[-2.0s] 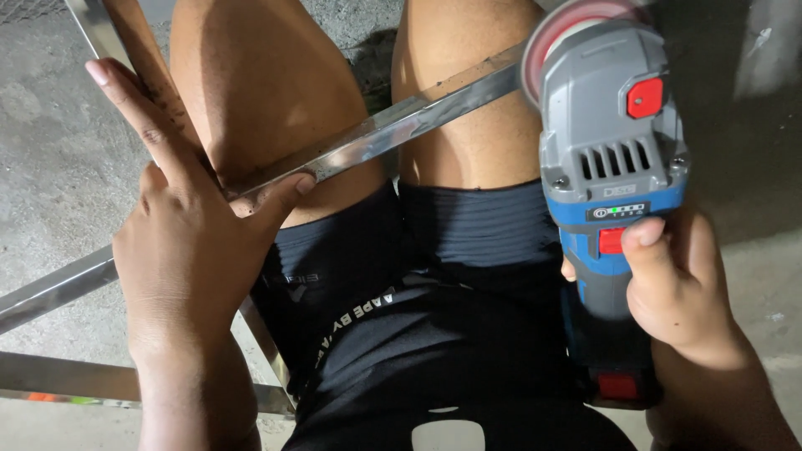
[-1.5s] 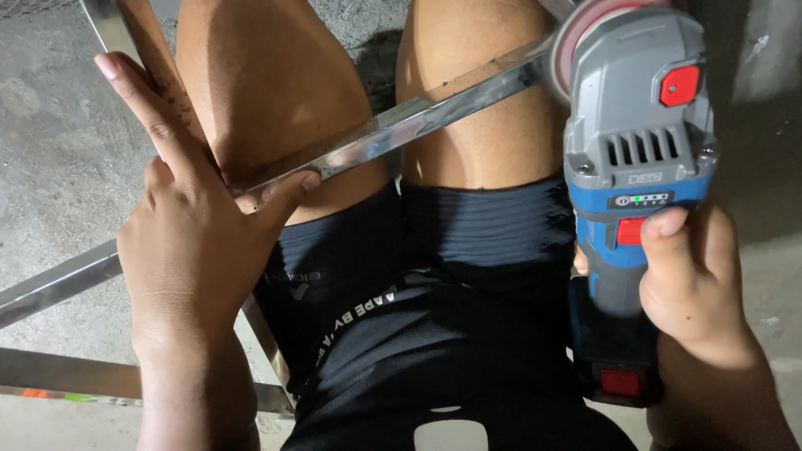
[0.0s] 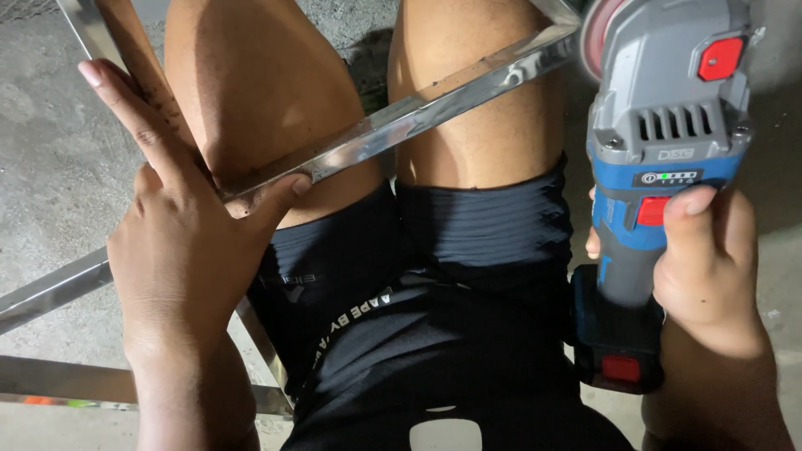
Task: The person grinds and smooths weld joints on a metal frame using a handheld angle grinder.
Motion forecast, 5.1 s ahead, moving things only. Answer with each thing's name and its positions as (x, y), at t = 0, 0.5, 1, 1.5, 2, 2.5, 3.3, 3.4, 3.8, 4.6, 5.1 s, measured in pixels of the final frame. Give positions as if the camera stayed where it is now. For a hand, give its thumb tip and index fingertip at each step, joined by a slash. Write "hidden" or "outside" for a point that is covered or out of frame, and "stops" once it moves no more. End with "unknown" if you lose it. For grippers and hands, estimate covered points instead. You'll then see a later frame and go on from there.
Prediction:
blue and grey cordless angle grinder: (659, 178) (639, 190) (674, 173) (662, 178) (644, 182) (658, 174) (657, 175) (646, 182) (660, 175) (699, 168) (669, 174)
left hand: (291, 169)/(96, 91) (290, 171)/(107, 99) (297, 165)/(96, 96) (296, 172)/(108, 102) (290, 171)/(99, 96) (293, 169)/(102, 102) (293, 172)/(104, 101) (292, 172)/(101, 101) (290, 170)/(104, 105) (287, 179)/(96, 109) (288, 180)/(105, 109)
right hand: (689, 195)/(636, 156) (670, 206)/(608, 177) (702, 189)/(655, 144) (693, 190)/(636, 155) (670, 197)/(632, 159) (683, 189)/(632, 157) (681, 189)/(630, 156) (667, 197)/(620, 160) (688, 189)/(637, 149) (752, 180)/(670, 133) (702, 183)/(636, 148)

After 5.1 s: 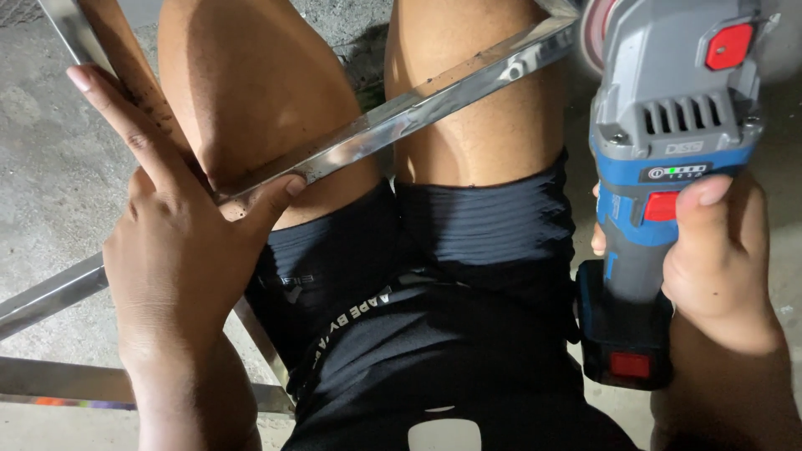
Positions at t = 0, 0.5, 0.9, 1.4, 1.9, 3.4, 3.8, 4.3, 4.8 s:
blue and grey cordless angle grinder: (669, 173) (665, 172) (674, 169) (656, 178) (651, 185) (669, 180) (646, 195) (662, 191) (656, 190)
left hand: (287, 178)/(101, 104) (286, 174)/(98, 101) (290, 168)/(96, 98) (287, 173)/(104, 98) (291, 170)/(95, 95) (294, 169)/(109, 96) stops
right hand: (703, 181)/(636, 147) (701, 181)/(635, 143) (712, 178)/(639, 147) (692, 190)/(623, 159) (689, 197)/(620, 159) (713, 191)/(635, 151) (676, 206)/(625, 168) (690, 205)/(634, 163) (686, 202)/(624, 168)

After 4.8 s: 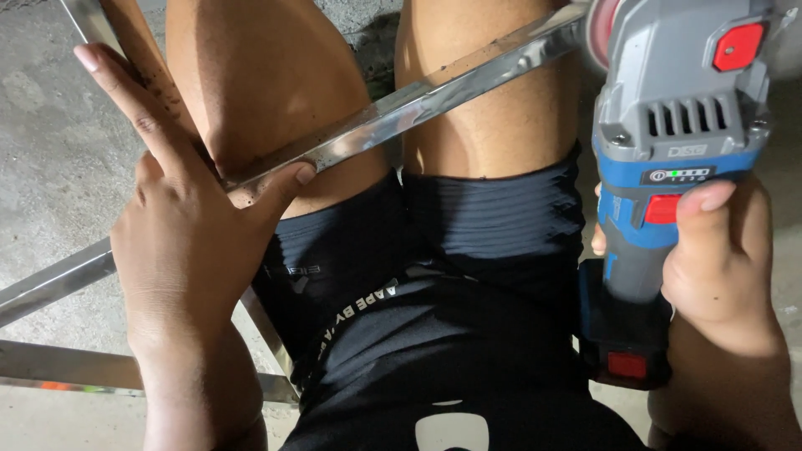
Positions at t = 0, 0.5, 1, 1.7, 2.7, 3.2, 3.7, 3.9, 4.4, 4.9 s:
blue and grey cordless angle grinder: (670, 175) (673, 173) (649, 183) (669, 176) (706, 155) (683, 158) (640, 178) (648, 170) (626, 169) (632, 173)
left hand: (294, 161)/(108, 82) (298, 160)/(107, 81) (297, 159)/(108, 83) (299, 161)/(102, 86) (295, 164)/(100, 92) (299, 164)/(103, 91) (308, 159)/(104, 89) (307, 155)/(100, 88) (309, 156)/(101, 86) (315, 156)/(100, 88)
right hand: (703, 187)/(636, 153) (712, 183)/(634, 152) (690, 193)/(618, 157) (702, 186)/(648, 145) (757, 170)/(692, 113) (721, 170)/(651, 132) (671, 189)/(623, 159) (678, 179)/(620, 157) (654, 182)/(597, 149) (660, 186)/(608, 148)

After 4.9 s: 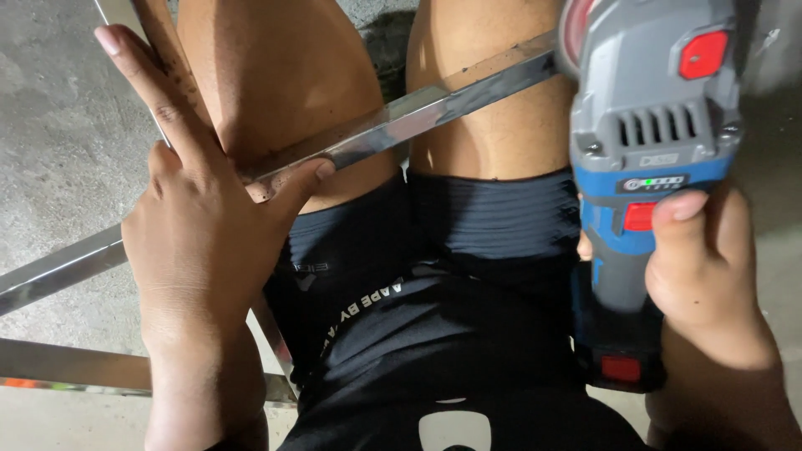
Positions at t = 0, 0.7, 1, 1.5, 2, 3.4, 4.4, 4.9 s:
blue and grey cordless angle grinder: (648, 183) (696, 167) (661, 184) (688, 173) (698, 170) (689, 178) (696, 193) (709, 190)
left hand: (327, 148)/(119, 61) (330, 151)/(123, 67) (322, 151)/(122, 67) (323, 150)/(128, 69) (327, 150)/(127, 66) (324, 151)/(130, 70) (319, 158)/(133, 70) (316, 161)/(138, 74)
right hand: (678, 196)/(622, 158) (735, 179)/(673, 135) (699, 191)/(635, 162) (722, 182)/(658, 149) (743, 182)/(667, 138) (735, 186)/(657, 147) (732, 211)/(668, 163) (746, 205)/(682, 157)

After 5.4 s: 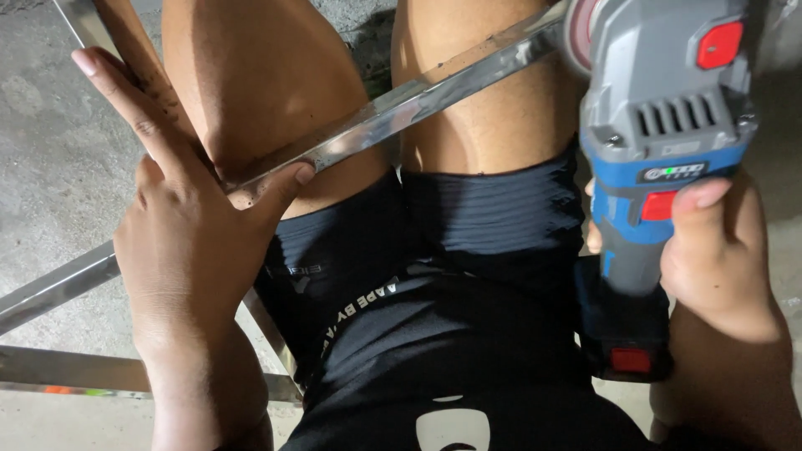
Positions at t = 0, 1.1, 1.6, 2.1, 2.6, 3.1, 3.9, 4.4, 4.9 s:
blue and grey cordless angle grinder: (663, 173) (643, 168) (691, 150) (656, 162) (762, 198) (777, 175) (682, 166) (665, 159) (677, 154)
shiny square-tube metal frame: (338, 139) (339, 141) (342, 145) (336, 144) (326, 153) (324, 155) (320, 165) (327, 165) (330, 166)
left hand: (297, 163)/(105, 88) (301, 161)/(110, 91) (307, 159)/(110, 86) (292, 165)/(105, 99) (290, 182)/(91, 121) (287, 179)/(96, 120) (288, 191)/(83, 122) (293, 188)/(88, 123) (297, 188)/(92, 123)
right hand: (698, 185)/(643, 148) (676, 179)/(618, 144) (735, 161)/(665, 124) (694, 168)/(626, 138) outside/(773, 111) outside/(797, 84) (720, 197)/(650, 140) (702, 183)/(633, 136) (720, 171)/(638, 134)

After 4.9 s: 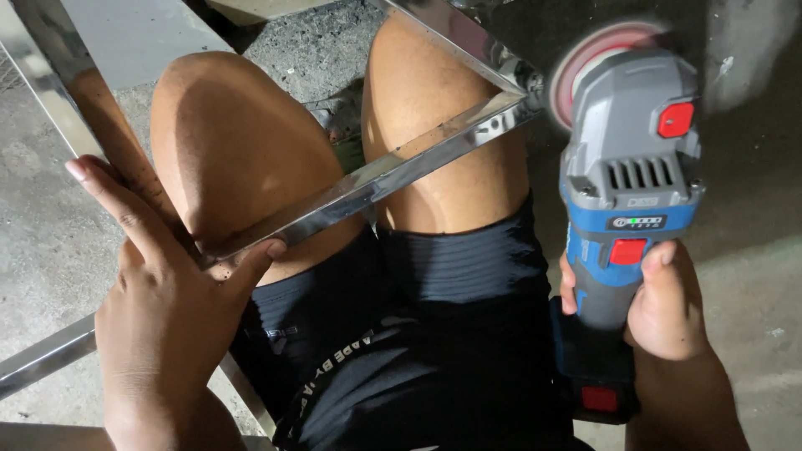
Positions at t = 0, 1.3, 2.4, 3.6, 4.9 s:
blue and grey cordless angle grinder: (629, 222) (609, 228) (624, 220) (610, 228) (617, 225)
left hand: (277, 234)/(76, 177) (276, 227)/(84, 169) (282, 227)/(85, 167) stops
right hand: (664, 243)/(596, 198) (652, 250)/(579, 204) (665, 236)/(587, 198) stops

